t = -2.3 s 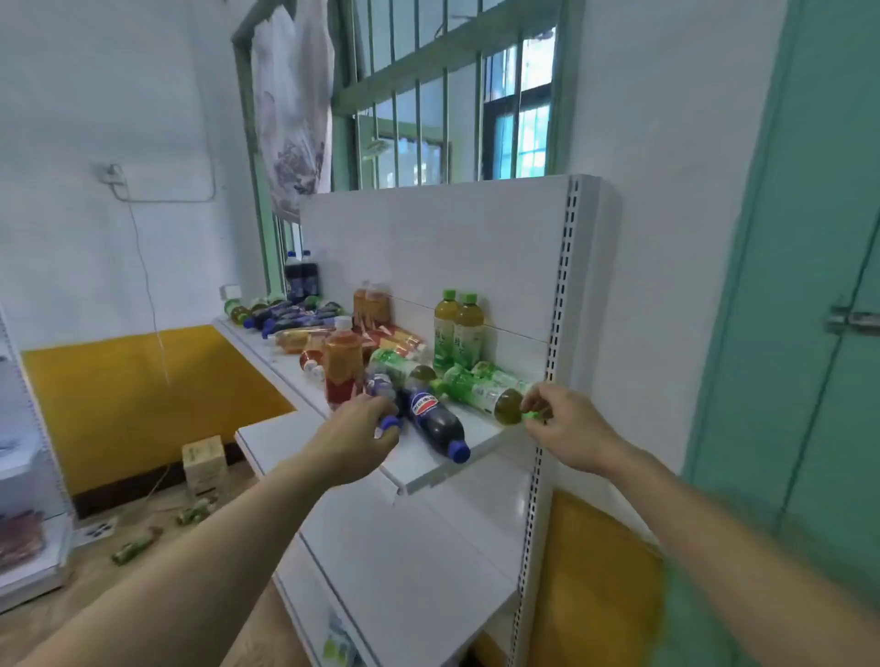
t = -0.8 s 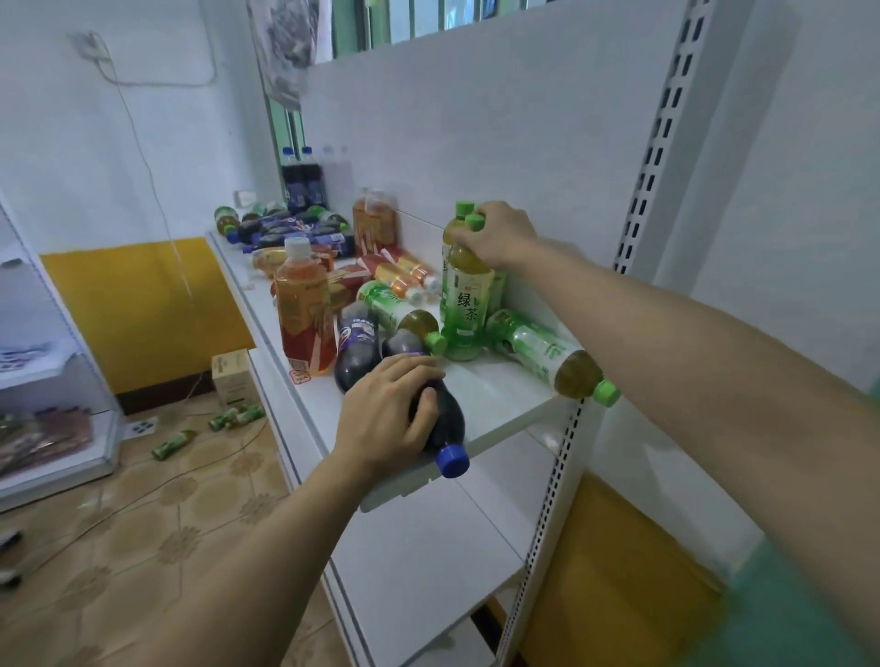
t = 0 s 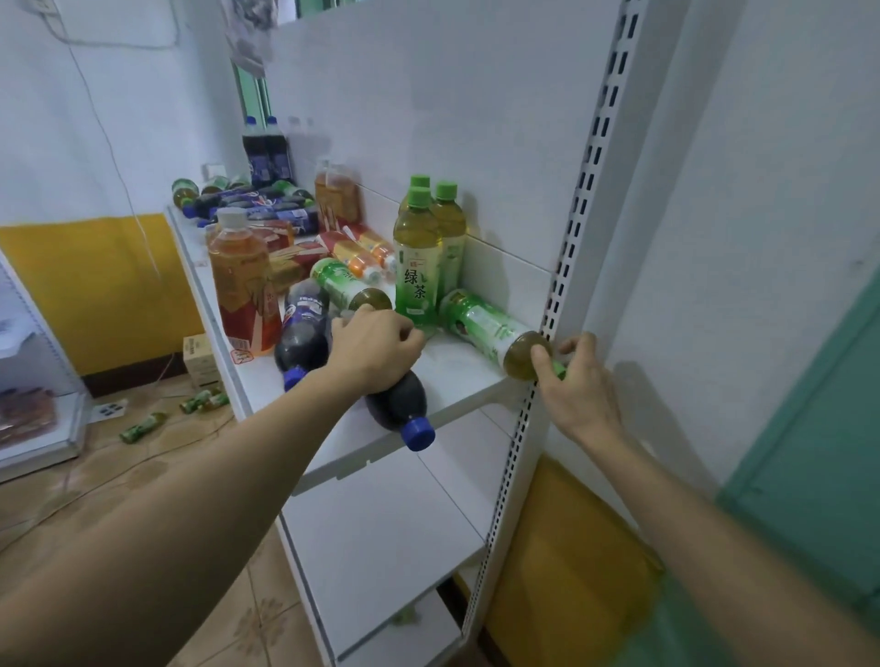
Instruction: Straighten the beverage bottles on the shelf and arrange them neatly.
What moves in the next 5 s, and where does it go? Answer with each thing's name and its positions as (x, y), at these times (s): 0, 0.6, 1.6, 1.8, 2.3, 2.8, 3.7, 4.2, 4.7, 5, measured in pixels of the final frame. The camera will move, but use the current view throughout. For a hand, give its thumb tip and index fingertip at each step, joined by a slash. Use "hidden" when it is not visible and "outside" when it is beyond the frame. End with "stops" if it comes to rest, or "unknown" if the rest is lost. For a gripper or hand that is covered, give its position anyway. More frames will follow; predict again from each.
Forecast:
green tea bottle: (495, 334) (463, 278) (412, 269) stops
Pepsi cola bottle: (393, 392) (393, 392) (383, 363) (383, 367) (410, 314) (413, 289) (372, 288) stops
Pepsi cola bottle: (301, 331) (301, 331) (301, 331) (301, 331) (312, 330) (320, 329) (316, 334) (331, 289) (339, 282) (339, 282)
left hand: (412, 329)/(405, 356) (405, 332)/(410, 351) (328, 370)/(335, 349) (326, 380)/(329, 361) (332, 397)/(333, 352) (329, 392)/(334, 353) (276, 381)/(289, 386) (279, 400)/(301, 394) (274, 396)/(291, 393) (201, 321)/(200, 329)
right hand: (536, 347)/(557, 353) (448, 211)/(470, 224) (357, 411)/(387, 354) (354, 414)/(376, 354) (405, 257)/(421, 244) (379, 201)/(393, 185) (326, 356)/(335, 348) (310, 186)/(344, 183) (262, 195)/(279, 166) (192, 219)/(212, 187)

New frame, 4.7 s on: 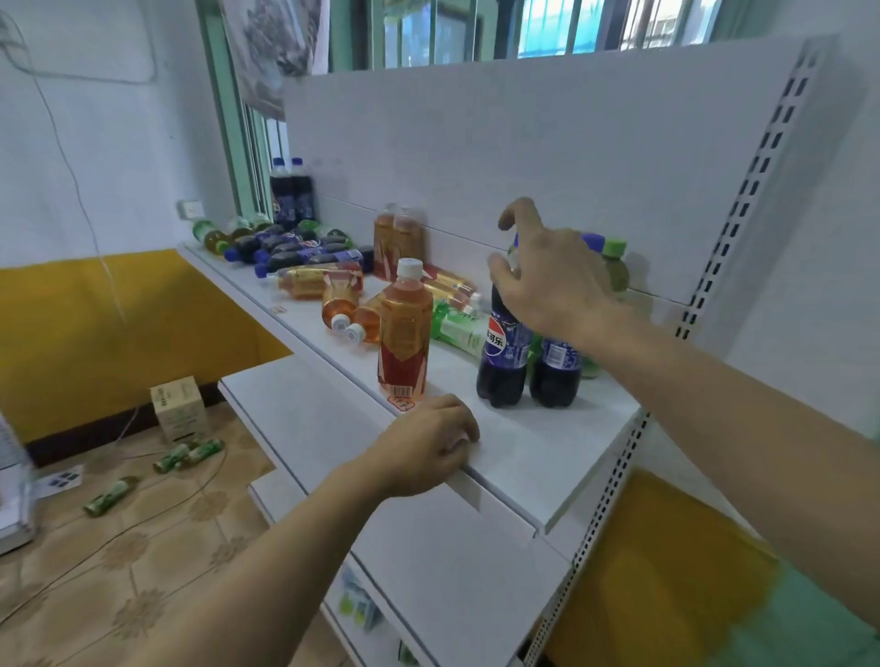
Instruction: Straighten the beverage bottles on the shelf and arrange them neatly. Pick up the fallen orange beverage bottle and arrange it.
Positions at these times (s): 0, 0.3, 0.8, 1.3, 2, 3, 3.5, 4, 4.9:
green tea bottle: (461, 329) (461, 329) (461, 329) (461, 329) (469, 336) (472, 297) (467, 276) stops
orange drink bottle: (404, 337) (404, 337) (395, 322) (404, 301) stops
orange drink bottle: (340, 298) (340, 298) (340, 298) (340, 298) (340, 298) (340, 298) (340, 298) (342, 307) (354, 268)
left hand: (469, 439)/(479, 434) (370, 371)/(372, 379) (350, 326)/(352, 311) (345, 319)/(358, 303) (348, 320)/(360, 306) (345, 319)/(360, 306) (336, 302)/(350, 291) (288, 266)/(296, 260) (296, 281)/(307, 268)
right hand: (497, 250)/(509, 223) (407, 273)/(421, 242) (368, 299)/(397, 255) (374, 276)/(416, 237) (466, 354)/(473, 312) (476, 273)/(462, 253) (390, 206)/(370, 194) (302, 280)/(336, 262) (344, 246)/(360, 231)

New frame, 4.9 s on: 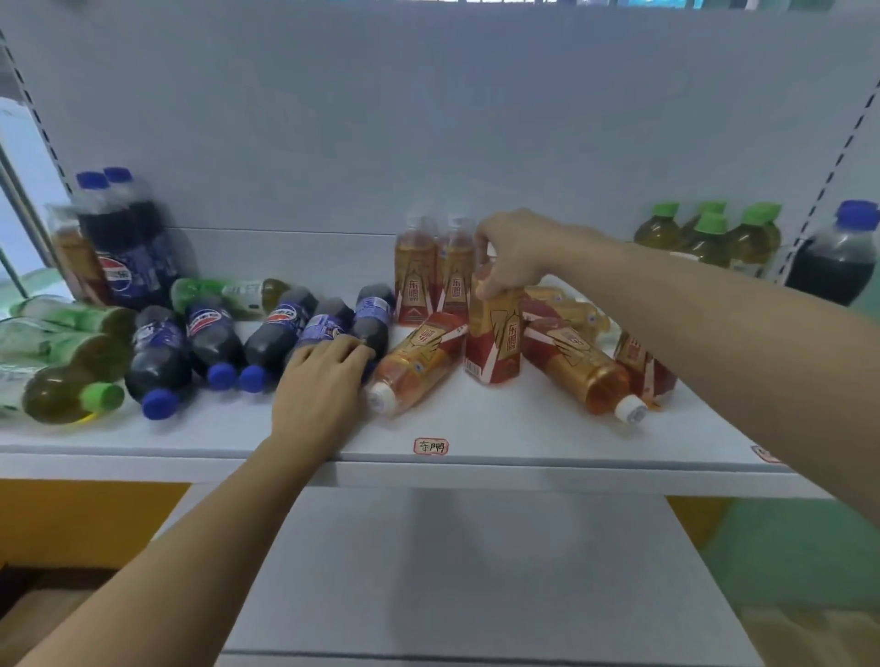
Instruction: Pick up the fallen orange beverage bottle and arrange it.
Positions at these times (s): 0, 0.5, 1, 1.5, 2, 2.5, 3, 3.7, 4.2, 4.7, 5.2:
orange drink bottle: (494, 323) (491, 304) stops
orange drink bottle: (417, 362) (399, 377) (394, 339) (412, 308) stops
orange drink bottle: (577, 363) (577, 363) (577, 363) (576, 362) (575, 361) (574, 360) (584, 359) (521, 338) (470, 325) (462, 324) (462, 324)
orange drink bottle: (564, 315) (564, 315) (564, 315) (564, 315) (564, 315) (564, 315) (564, 315) (564, 315) (564, 315) (564, 315) (541, 321)
left hand: (361, 384)/(366, 356) (348, 380)/(354, 358) (322, 387)/(326, 351) (325, 385)/(328, 349) (438, 380)/(440, 390) (462, 390)/(476, 396) (464, 390)/(474, 395) (452, 387)/(446, 399) (465, 406)/(446, 431) (514, 403)/(491, 430) (560, 377)/(550, 394)
right hand: (476, 296)/(482, 266) (418, 387)/(380, 340) (364, 356)/(357, 311) (403, 254)/(408, 223) (497, 319)/(491, 294) (587, 390)/(616, 345) (591, 383)/(620, 341) (490, 267)/(522, 286) (458, 257)/(478, 268) (546, 236)/(536, 249) (551, 338)/(565, 298)

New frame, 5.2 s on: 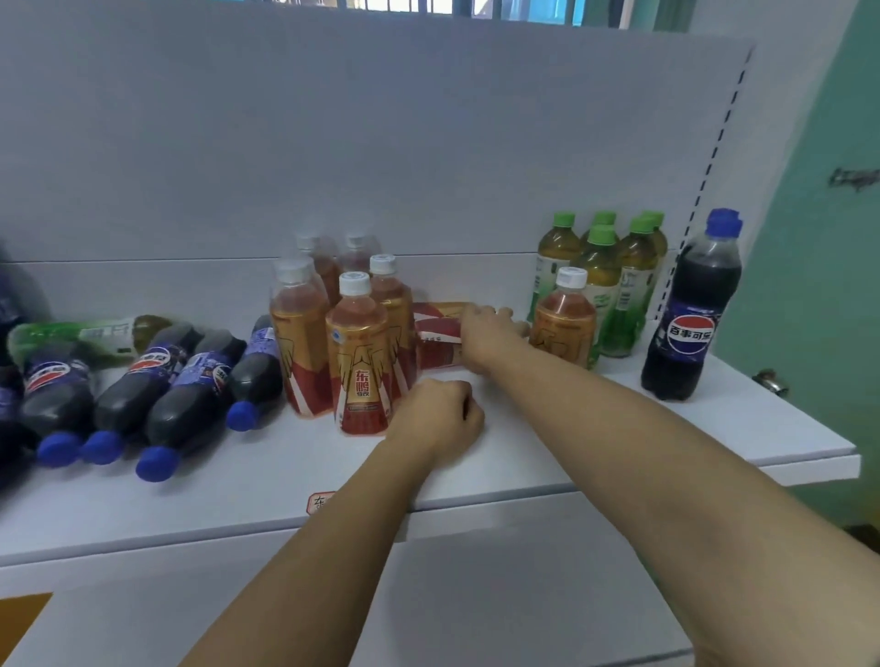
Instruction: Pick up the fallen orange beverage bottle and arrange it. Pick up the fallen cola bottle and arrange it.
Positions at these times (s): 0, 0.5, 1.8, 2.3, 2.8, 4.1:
orange drink bottle: (454, 340) (467, 329) (437, 308) stops
orange drink bottle: (440, 312) (440, 312) (440, 312) (456, 304) (474, 294) (459, 264)
Pepsi cola bottle: (257, 371) (257, 371) (257, 371) (257, 371) (257, 371) (208, 368)
left hand: (472, 400)/(462, 419) (474, 405)/(469, 403) (485, 399)/(481, 383) (480, 398)/(481, 383) (480, 398)/(480, 384) (149, 408)/(156, 400)
right hand: (465, 356)/(477, 314) (489, 328)/(496, 323) unknown

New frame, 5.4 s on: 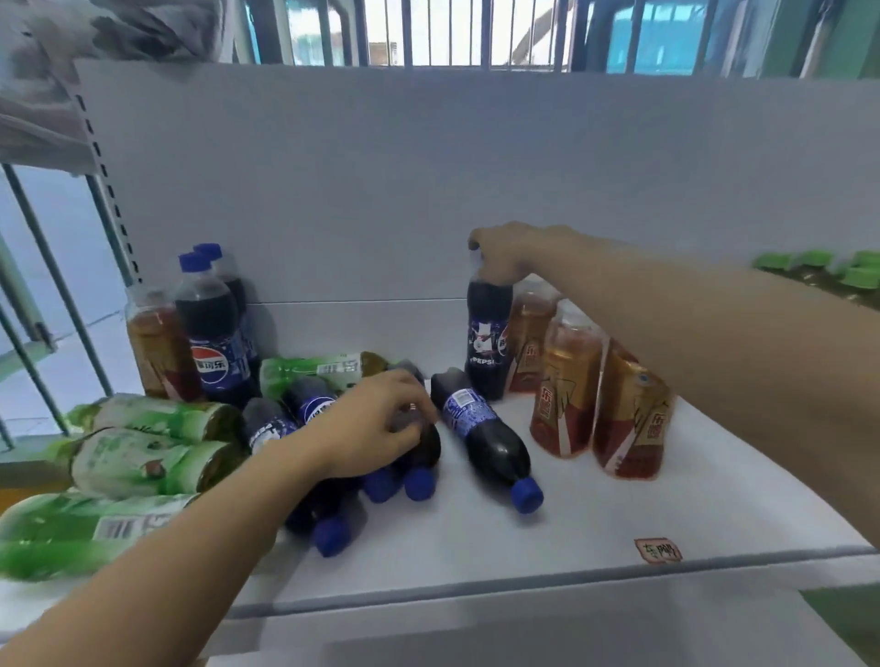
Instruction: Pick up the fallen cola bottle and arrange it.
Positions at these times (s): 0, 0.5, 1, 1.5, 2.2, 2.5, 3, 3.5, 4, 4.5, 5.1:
Pepsi cola bottle: (488, 323) (439, 326) stops
Pepsi cola bottle: (483, 433) (471, 434) (470, 415) (444, 336) (409, 330) stops
Pepsi cola bottle: (417, 437) (417, 437) (417, 437) (417, 437) (417, 437) (402, 420) (395, 389) (402, 348) (379, 342) stops
Pepsi cola bottle: (325, 411) (325, 411) (325, 411) (325, 411) (325, 411) (325, 411) (325, 411) (325, 411) (325, 411) (341, 429) (365, 373)
left hand: (414, 424)/(436, 423) (412, 432)/(429, 418) (421, 433)/(441, 418) (410, 426)/(429, 415) (399, 374)/(397, 376) (349, 410)/(360, 393) (327, 429)/(350, 407) (328, 428)/(352, 406) (326, 424)/(345, 410) (266, 406)/(275, 412) (269, 422)/(269, 426)
right hand: (483, 273)/(476, 246) (472, 424)/(496, 395) (489, 451)/(513, 404) (432, 273)/(468, 264) (427, 354)/(443, 362) (398, 456)/(438, 442) (413, 384)/(436, 371) (387, 272)/(414, 268) (385, 303)/(406, 291) (365, 466)/(385, 448) (343, 286)/(373, 290)

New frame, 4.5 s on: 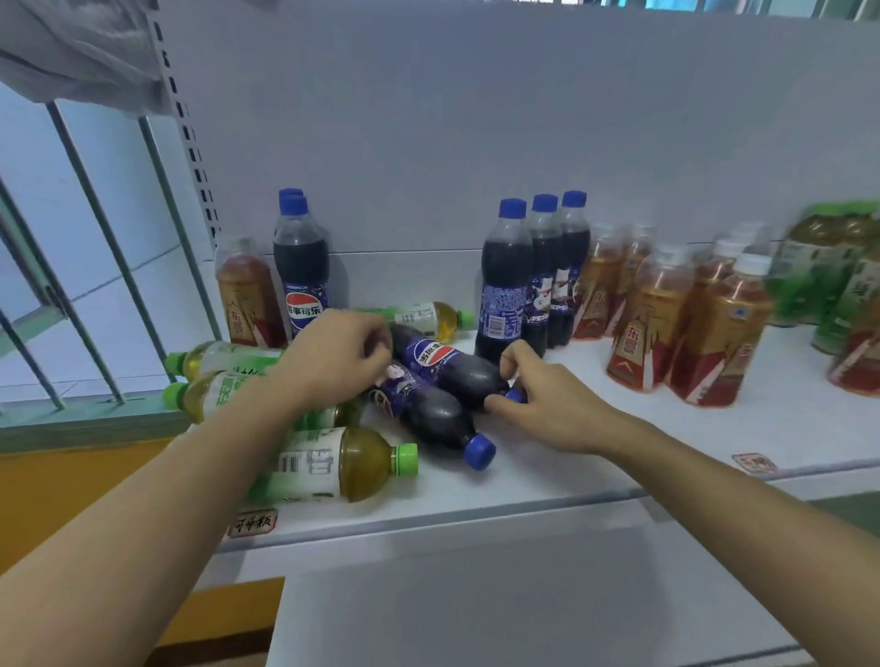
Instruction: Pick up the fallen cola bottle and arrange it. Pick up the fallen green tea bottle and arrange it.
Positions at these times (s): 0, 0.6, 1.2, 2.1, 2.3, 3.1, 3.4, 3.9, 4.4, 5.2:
Pepsi cola bottle: (451, 367) (473, 314) (444, 296) stops
Pepsi cola bottle: (422, 407) (422, 407) (422, 407) (466, 351) (515, 344) (531, 339) stops
green tea bottle: (305, 465) (305, 465) (305, 465) (305, 465) (305, 465) (305, 465) (296, 479) (353, 410) (370, 385) (405, 358)
left hand: (384, 345)/(390, 352) (380, 363)/(384, 365) (392, 354)/(394, 353) (359, 377)/(372, 390) (385, 384)/(391, 397) (385, 368)/(387, 377) (335, 369)/(343, 371) (235, 437)/(239, 456) (263, 454)/(250, 479) (174, 461)/(171, 492)
right hand: (486, 397)/(505, 380) (461, 225)/(492, 229) (467, 315)/(491, 315) (515, 277)/(531, 293) (525, 228)/(545, 237) (478, 323)/(502, 279) (408, 431)/(417, 467) (424, 293)/(437, 323) (357, 270)/(381, 273) (244, 435)/(254, 364)

